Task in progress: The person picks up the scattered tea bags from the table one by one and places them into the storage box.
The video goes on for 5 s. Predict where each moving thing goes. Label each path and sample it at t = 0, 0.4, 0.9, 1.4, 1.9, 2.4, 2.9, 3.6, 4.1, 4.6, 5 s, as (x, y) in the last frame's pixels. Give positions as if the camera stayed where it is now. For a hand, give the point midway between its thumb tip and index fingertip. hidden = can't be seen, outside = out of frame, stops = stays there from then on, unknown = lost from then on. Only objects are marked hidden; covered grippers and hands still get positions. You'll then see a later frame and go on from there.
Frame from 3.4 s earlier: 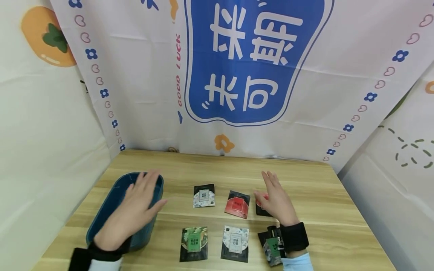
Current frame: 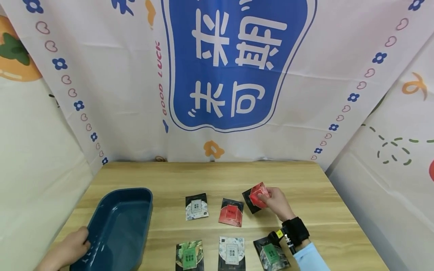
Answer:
red and black tea bag: (256, 198) (253, 196) (247, 194) (243, 193) (241, 194) (236, 194) (232, 193) (225, 194) (220, 194) (210, 194) (204, 194)
right hand: (252, 194) (249, 193) (243, 191) (240, 191) (237, 192) (233, 191) (229, 190) (223, 190) (217, 189) (207, 190) (201, 189)

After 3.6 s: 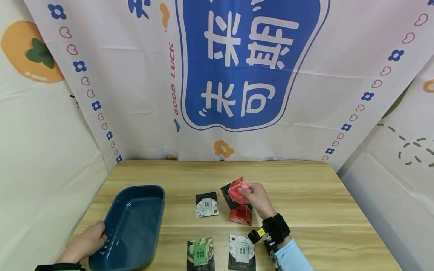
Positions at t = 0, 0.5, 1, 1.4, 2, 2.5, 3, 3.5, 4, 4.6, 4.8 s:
red and black tea bag: (235, 193) (230, 192) (220, 193) (214, 193) (206, 195) (200, 196) (196, 194) (191, 195) (185, 198) (177, 200) (175, 200)
right hand: (232, 189) (227, 188) (217, 188) (212, 188) (204, 190) (200, 190) (196, 188) (192, 188) (185, 191) (177, 193) (174, 194)

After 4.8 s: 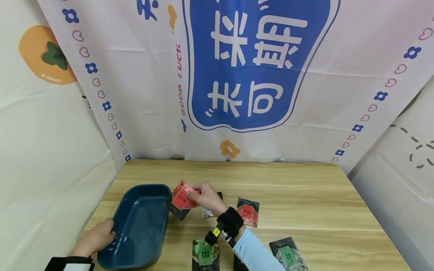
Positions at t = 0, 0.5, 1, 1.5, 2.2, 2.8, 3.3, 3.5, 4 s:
red and black tea bag: (180, 199) (171, 203) (161, 206) (152, 208) (146, 212) (154, 217) stops
right hand: (180, 194) (171, 197) (162, 201) (153, 204) (146, 205) (153, 199) (170, 198) (176, 198) (187, 198)

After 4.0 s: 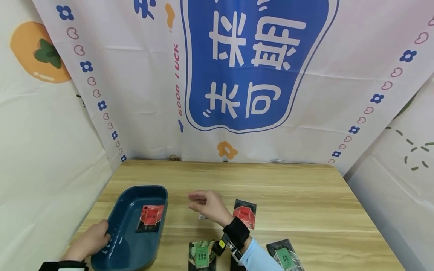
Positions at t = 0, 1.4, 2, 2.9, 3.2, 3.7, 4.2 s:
right hand: (184, 200) (214, 205) (231, 205) (234, 214) (234, 214) (234, 214) (235, 209)

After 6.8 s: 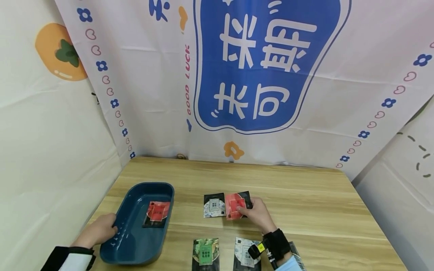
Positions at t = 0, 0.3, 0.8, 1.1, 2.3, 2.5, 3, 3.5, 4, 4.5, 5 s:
red and black tea bag: (239, 205) (235, 207) (229, 208) (228, 208) (220, 207) (219, 206) (216, 206) (212, 206) (208, 204) (205, 205) (199, 204)
right hand: (231, 207) (228, 208) (222, 209) (221, 209) (214, 208) (212, 208) (209, 207) (205, 207) (202, 205) (199, 206) (194, 204)

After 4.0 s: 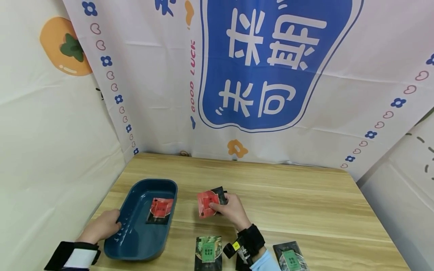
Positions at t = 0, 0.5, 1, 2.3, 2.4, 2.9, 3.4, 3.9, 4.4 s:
red and black tea bag: (212, 202) (208, 203) (203, 202) (191, 202) (190, 203) (184, 205) (176, 206) (166, 208) (161, 214)
right hand: (205, 203) (202, 204) (198, 202) (187, 202) (185, 204) (180, 204) (173, 204) (167, 206) (161, 212)

